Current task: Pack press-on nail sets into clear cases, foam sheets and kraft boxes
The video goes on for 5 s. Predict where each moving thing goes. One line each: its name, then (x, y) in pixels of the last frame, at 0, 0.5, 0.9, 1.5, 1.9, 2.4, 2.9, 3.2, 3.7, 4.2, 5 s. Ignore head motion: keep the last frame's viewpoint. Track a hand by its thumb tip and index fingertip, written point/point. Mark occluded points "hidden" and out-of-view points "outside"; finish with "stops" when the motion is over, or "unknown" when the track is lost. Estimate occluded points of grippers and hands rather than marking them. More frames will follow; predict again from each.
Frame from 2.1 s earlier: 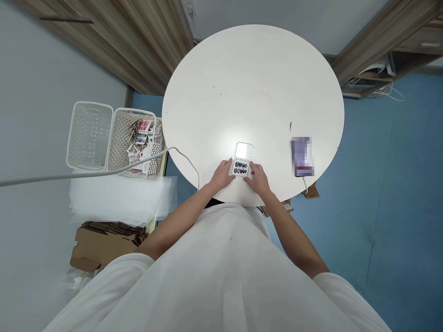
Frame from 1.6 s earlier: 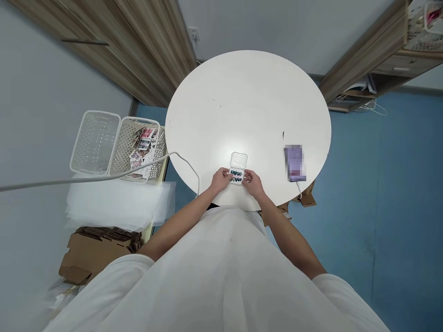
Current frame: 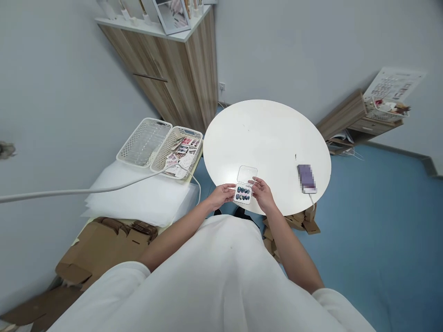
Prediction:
clear plastic case with dark press-on nails: (244, 191) (238, 196) (242, 192) (258, 183) (266, 181) (268, 181) (251, 176) (231, 166) (214, 154) (212, 151) (212, 150)
left hand: (237, 192)/(237, 188) (232, 194)/(234, 192) (235, 191)/(237, 188) (250, 183)/(250, 179) (262, 186)/(259, 184) (265, 187)/(261, 186) (246, 180)/(242, 174) (229, 172)/(225, 166) (212, 158)/(209, 155) (211, 159)/(209, 152) (213, 169)/(204, 160)
right hand: (253, 186)/(253, 179) (252, 193)/(248, 190) (252, 198)/(252, 191) (265, 189)/(265, 184) (273, 186)/(272, 182) (272, 186)/(272, 182) (254, 181)/(257, 176) (234, 173)/(238, 167) (216, 161)/(220, 155) (215, 161)/(220, 152) (216, 171)/(226, 157)

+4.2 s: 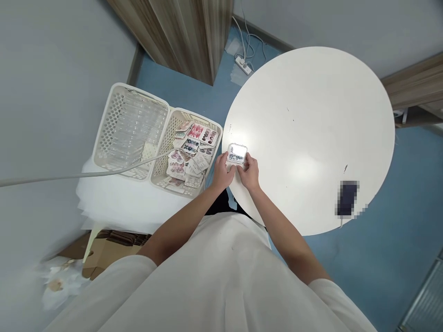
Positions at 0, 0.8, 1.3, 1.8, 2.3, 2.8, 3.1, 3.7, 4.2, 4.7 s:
white foam sheet: hidden hidden hidden (144, 195) (144, 195) (144, 195) (137, 193) (138, 199) (151, 216) (198, 217)
left hand: (234, 165)/(230, 151) (237, 182)/(224, 166) (228, 220)/(217, 207) (184, 249)/(176, 240) (176, 248)/(172, 239) (165, 213)/(163, 205) (168, 206)/(165, 200) (154, 212)/(162, 213) (154, 247)/(162, 245) (183, 242)/(179, 229)
right hand: (239, 167)/(246, 152) (241, 186)/(255, 162) (249, 214)/(248, 195) (206, 238)/(201, 226) (194, 234)/(194, 220) (171, 210)/(170, 190) (175, 210)/(164, 195) (164, 217)/(157, 201) (152, 242)/(151, 227) (204, 252)/(175, 245)

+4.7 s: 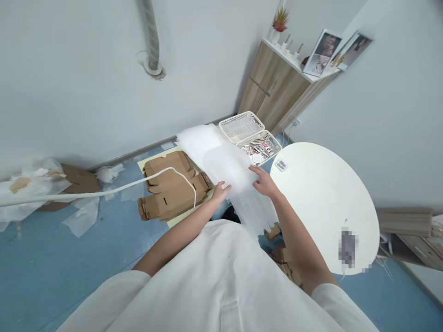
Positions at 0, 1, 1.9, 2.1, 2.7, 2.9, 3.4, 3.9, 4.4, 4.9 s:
clear plastic case with dark press-on nails: (281, 165) (281, 165) (281, 165) (281, 165) (281, 165) (281, 165) (281, 165) (281, 165) (284, 172) (306, 214)
white foam sheet: (240, 184) (309, 200) (297, 208) stops
left hand: (230, 186)/(225, 182) (297, 212)/(293, 205) (292, 209)/(293, 199) (286, 218)/(290, 213) (289, 214)/(292, 208) (289, 214)/(292, 208) (286, 204)/(290, 198) (274, 170)/(273, 161) (277, 176)/(279, 171) (295, 215)/(301, 211)
right hand: (257, 184)/(247, 168) (326, 224)/(332, 215) (312, 230)/(319, 224) (302, 235)/(303, 227) (306, 231)/(307, 223) (306, 231)/(307, 223) (308, 223)/(310, 216) (284, 180)/(286, 176) (281, 181)/(285, 176) (302, 228)/(306, 219)

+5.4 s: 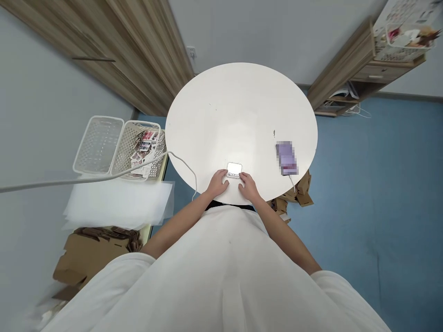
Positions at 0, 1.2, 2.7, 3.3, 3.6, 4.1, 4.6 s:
clear plastic case with dark press-on nails: (234, 171) (233, 173) (234, 175) (228, 183) hidden hidden hidden
left hand: (226, 182)/(229, 171) (221, 198)/(224, 188) (227, 184)/(230, 177) (226, 186)/(227, 183) (224, 176)/(226, 172) (215, 170)/(213, 173) (223, 179)/(227, 168)
right hand: (241, 185)/(238, 173) (237, 189)/(235, 191) (235, 186)/(235, 180) (231, 188)/(232, 186) (234, 176)/(236, 178) (244, 171)/(243, 173) (233, 183)/(235, 174)

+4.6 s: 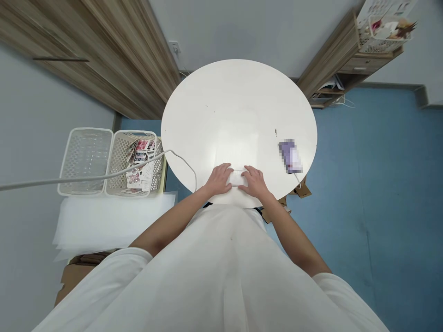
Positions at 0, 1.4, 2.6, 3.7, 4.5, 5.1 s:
left hand: (230, 184)/(233, 172) (216, 169)/(214, 173) (227, 171)/(225, 168) (236, 175)/(237, 165) (238, 188)/(241, 174) (225, 188)/(220, 174)
right hand: (240, 186)/(242, 177) (250, 176)/(256, 179) (240, 173)/(240, 171) (247, 167)/(250, 162) (241, 184)/(239, 178) (239, 185)/(240, 170)

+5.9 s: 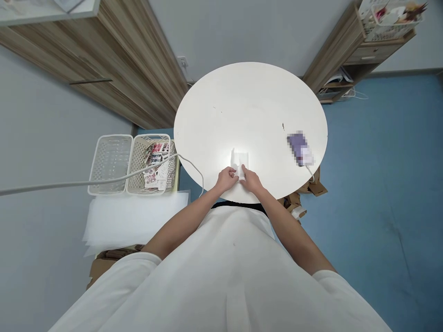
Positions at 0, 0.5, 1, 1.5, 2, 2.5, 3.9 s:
white foam sheet: (239, 167) (240, 166) (240, 166) (245, 173) (244, 166) (245, 163) (226, 155)
left hand: (238, 178)/(236, 174) (243, 183)/(246, 178) (242, 178)/(242, 167) (246, 182)/(246, 170) (242, 174)/(243, 167) (242, 166)/(238, 158) (223, 166)/(220, 160)
right hand: (241, 181)/(241, 165) (245, 174)/(243, 166) (246, 176)/(246, 164) (249, 187)/(246, 172) (248, 174)/(246, 173) (249, 157)/(246, 154) (233, 167)/(231, 160)

